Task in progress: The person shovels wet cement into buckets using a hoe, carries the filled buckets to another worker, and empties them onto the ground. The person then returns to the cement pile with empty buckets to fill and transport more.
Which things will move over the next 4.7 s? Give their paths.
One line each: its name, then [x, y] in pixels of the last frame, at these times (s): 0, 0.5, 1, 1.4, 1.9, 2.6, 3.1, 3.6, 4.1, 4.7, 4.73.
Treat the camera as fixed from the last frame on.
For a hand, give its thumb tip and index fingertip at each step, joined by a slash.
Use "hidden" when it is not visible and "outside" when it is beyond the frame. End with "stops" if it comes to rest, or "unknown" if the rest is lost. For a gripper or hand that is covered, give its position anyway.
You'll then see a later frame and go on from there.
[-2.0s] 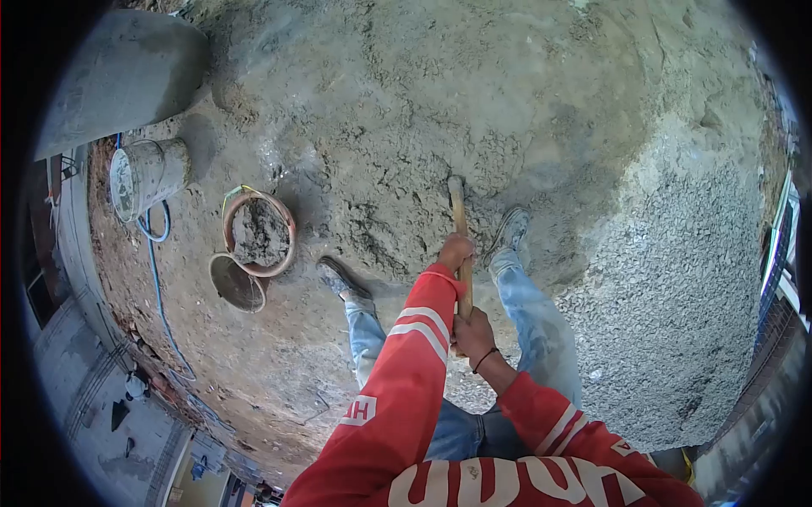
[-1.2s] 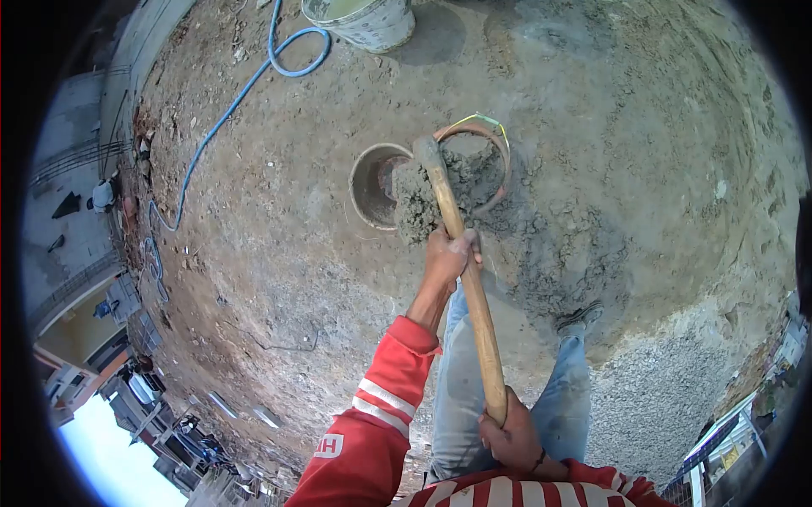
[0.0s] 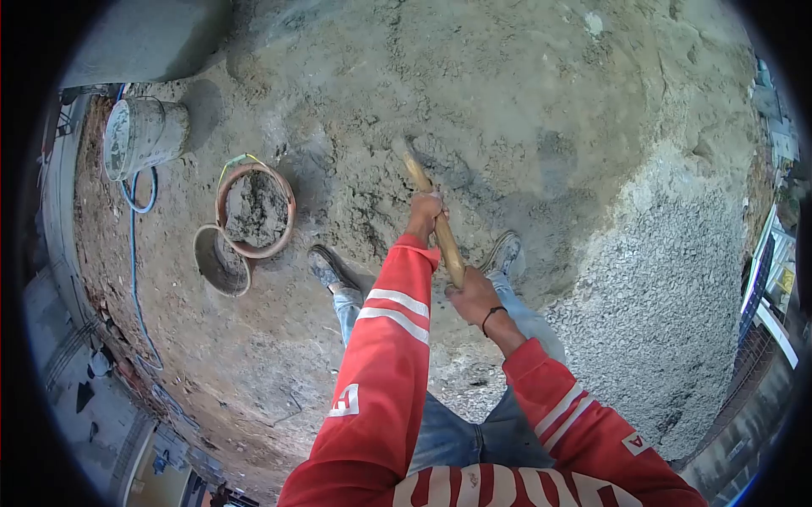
hoe with wooden handle: [431, 209] [340, 291] [244, 305] [216, 279] [425, 280] [266, 313] [220, 313] [405, 273] [376, 281] stops
left hand: [437, 188]/[440, 192] [331, 234]/[331, 239] [219, 296]/[219, 299] [195, 280]/[192, 278] [434, 271]/[434, 273] [245, 280]/[251, 283] [197, 318]/[198, 317] [235, 324]/[240, 319] [197, 300]/[201, 295] [194, 300]/[199, 303] [195, 300]/[200, 303]
right hand: [445, 286]/[459, 277] [299, 395]/[325, 379] [338, 339]/[335, 327] [329, 352]/[328, 339] [439, 349]/[451, 340] [287, 458]/[298, 444] [321, 347]/[320, 336] [437, 362]/[450, 359] [264, 227]/[263, 209] [230, 203]/[241, 196] [232, 213]/[243, 207]

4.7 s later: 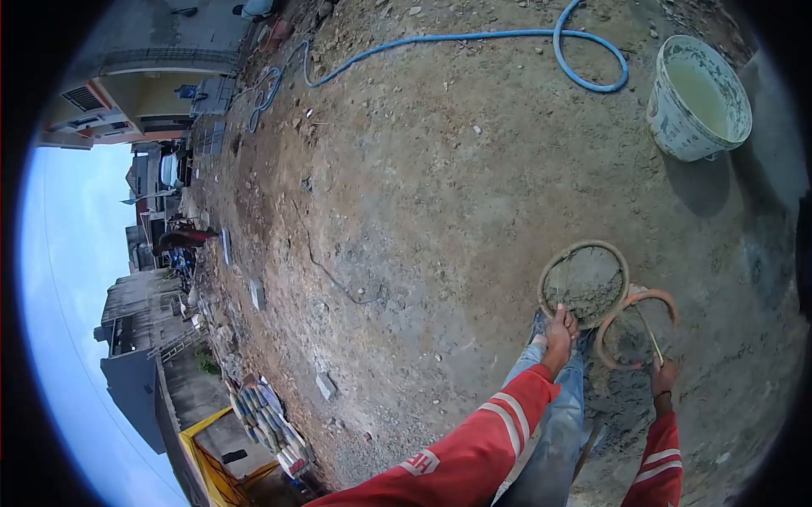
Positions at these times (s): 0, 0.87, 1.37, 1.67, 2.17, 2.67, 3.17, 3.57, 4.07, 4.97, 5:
orange bucket with green handle grip: [636, 330] [630, 390] [618, 439] [570, 360] [441, 152] [337, 63] [313, 45] [296, 37] [285, 37] [275, 8] [275, 6]
cement-coated brown bucket with wire handle: [584, 284] [483, 383] [433, 419] [408, 418] [346, 336] [289, 205] [259, 146] [252, 121] [241, 97] [246, 53] [246, 52]

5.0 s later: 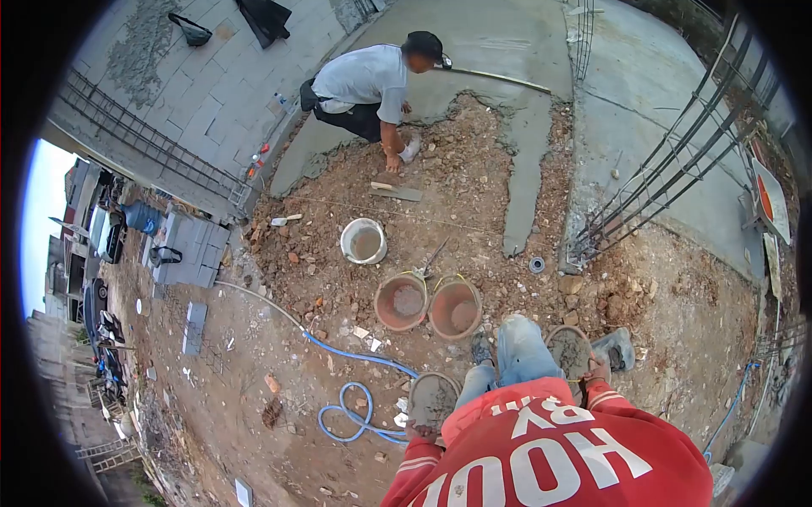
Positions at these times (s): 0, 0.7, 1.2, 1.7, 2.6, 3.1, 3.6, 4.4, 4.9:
orange bucket with green handle grip: [568, 354] [561, 282] [551, 231] [538, 183] [507, 143] [474, 135] [475, 125] [409, 221] [402, 244]
cement-coated brown bucket with wire handle: [434, 401] [427, 310] [425, 257] [420, 207] [441, 174] stops
left hand: [411, 416]/[414, 430] [402, 311]/[402, 324] [407, 248]/[407, 257] [405, 191]/[406, 197] [460, 140]/[466, 143] [452, 110]/[461, 109] [449, 91]/[452, 100] [418, 254]/[423, 256] [451, 262]/[452, 267]
right hand: [599, 354]/[591, 360] [587, 267]/[584, 271] [573, 199]/[569, 204] [553, 150]/[550, 156] [491, 70]/[496, 67] [473, 86]/[478, 90] [483, 91]/[489, 97] [392, 182]/[396, 184] [430, 174]/[435, 169]

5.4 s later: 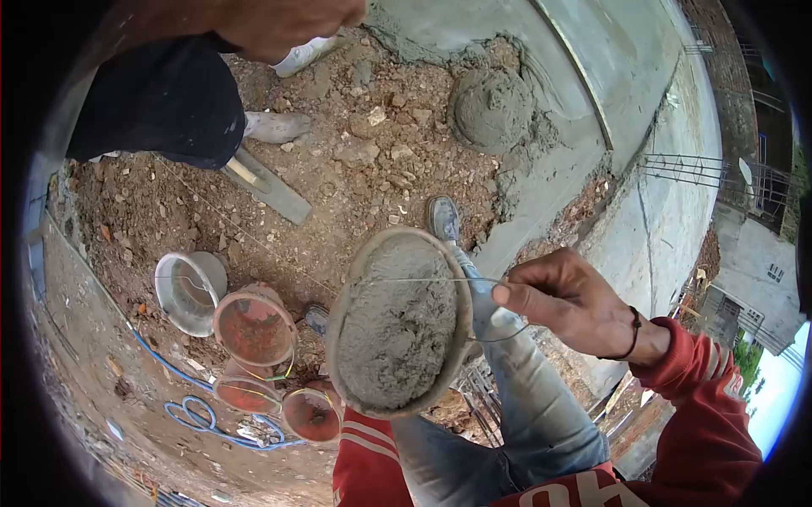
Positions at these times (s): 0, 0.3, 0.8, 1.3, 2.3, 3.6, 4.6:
orange bucket with green handle grip: [255, 327] [255, 327] [255, 327] [255, 327] [254, 327] [243, 376] [215, 455]
cement-coated brown bucket with wire handle: [398, 322] [501, 213] [476, 122] [468, 212] [405, 232] [266, 324] [192, 421]
orange bucket with yellow handle: [312, 413] [312, 413] [312, 413] [312, 413] [312, 413] [312, 413] [407, 496]
left hand: [304, 163]/[312, 184] [411, 17]/[391, 38] [484, 58]/[470, 73] [383, 219]/[396, 221] [276, 357]/[280, 366] [339, 432]/[349, 433] [426, 498]/[435, 490]
right hand: [498, 281]/[541, 309] [587, 128]/[595, 153] [565, 100]/[556, 109] [562, 158]/[574, 185] [365, 242]/[356, 234] [234, 387]/[224, 369] [229, 486]/[238, 475]

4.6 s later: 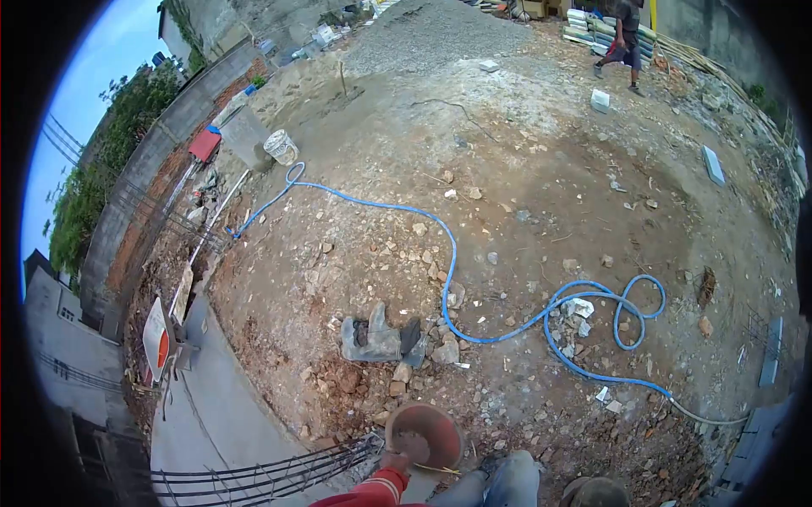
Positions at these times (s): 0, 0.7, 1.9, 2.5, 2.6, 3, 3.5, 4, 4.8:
orange bucket with green handle grip: [586, 496] [591, 329] [468, 126] [421, 76] [418, 75] [407, 69] [370, 62] [335, 102] [311, 121]
cement-coated brown bucket with wire handle: [596, 494] [605, 325] [475, 125] [424, 73] [421, 73] [407, 68] [368, 62] [334, 102] [310, 121]
orange bucket with yellow handle: [424, 439] [391, 346] [348, 145] [341, 117] [335, 109] [320, 95] [339, 92] [339, 104] [337, 112]
orange bucket with yellow handle: hidden [582, 328] [457, 118] [412, 74] [408, 73] [387, 66] [367, 60] [331, 96] [328, 111]
left hand: [406, 448]/[397, 449] [386, 358]/[384, 374] [341, 146]/[343, 151] [341, 114]/[344, 119] [332, 108]/[334, 111] [320, 94]/[322, 95] [338, 90]/[341, 92] [343, 101]/[344, 103] [343, 108]/[346, 111]
right hand: [590, 484]/[579, 479] [605, 323]/[594, 323] [458, 101]/[453, 106] [411, 62]/[408, 66] [407, 62]/[404, 66] [395, 58]/[393, 62] [366, 53]/[368, 53] [329, 84]/[332, 85] [308, 92]/[310, 95]

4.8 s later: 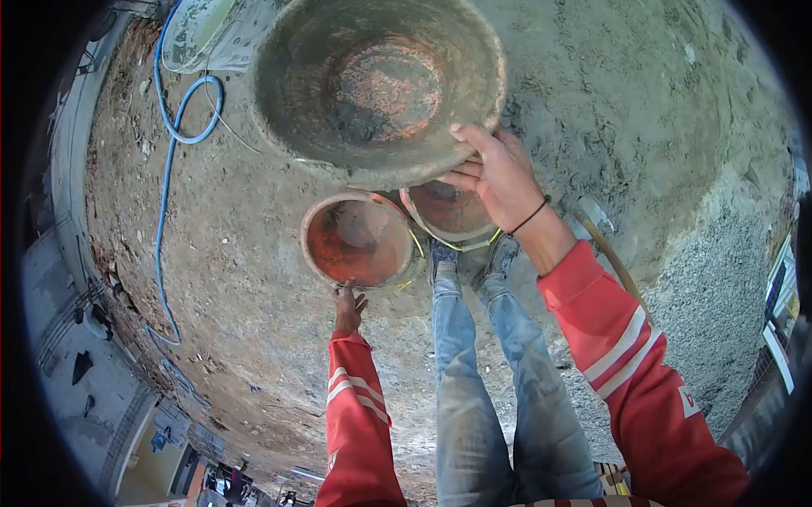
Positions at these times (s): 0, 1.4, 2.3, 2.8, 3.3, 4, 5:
hoe with wooden handle: [609, 253] [500, 118] [561, 260] [549, 117] [572, 254] [580, 99] [554, 186]
orange bucket with green handle grip: [387, 86] [366, 40] stops
cement-coated brown bucket with wire handle: [378, 82] [360, 23] stops
left hand: [350, 275]/[344, 277] [534, 104]/[519, 103] [612, 249]/[604, 247] [598, 111]/[597, 116] [628, 252]/[620, 247] [622, 110]/[619, 113] [627, 195]/[620, 195]
right hand: [461, 127]/[457, 127] [571, 228]/[568, 217] [636, 336]/[636, 327] [631, 212]/[626, 202] [632, 343]/[633, 338] [651, 160]/[646, 158] [627, 290]/[633, 274]

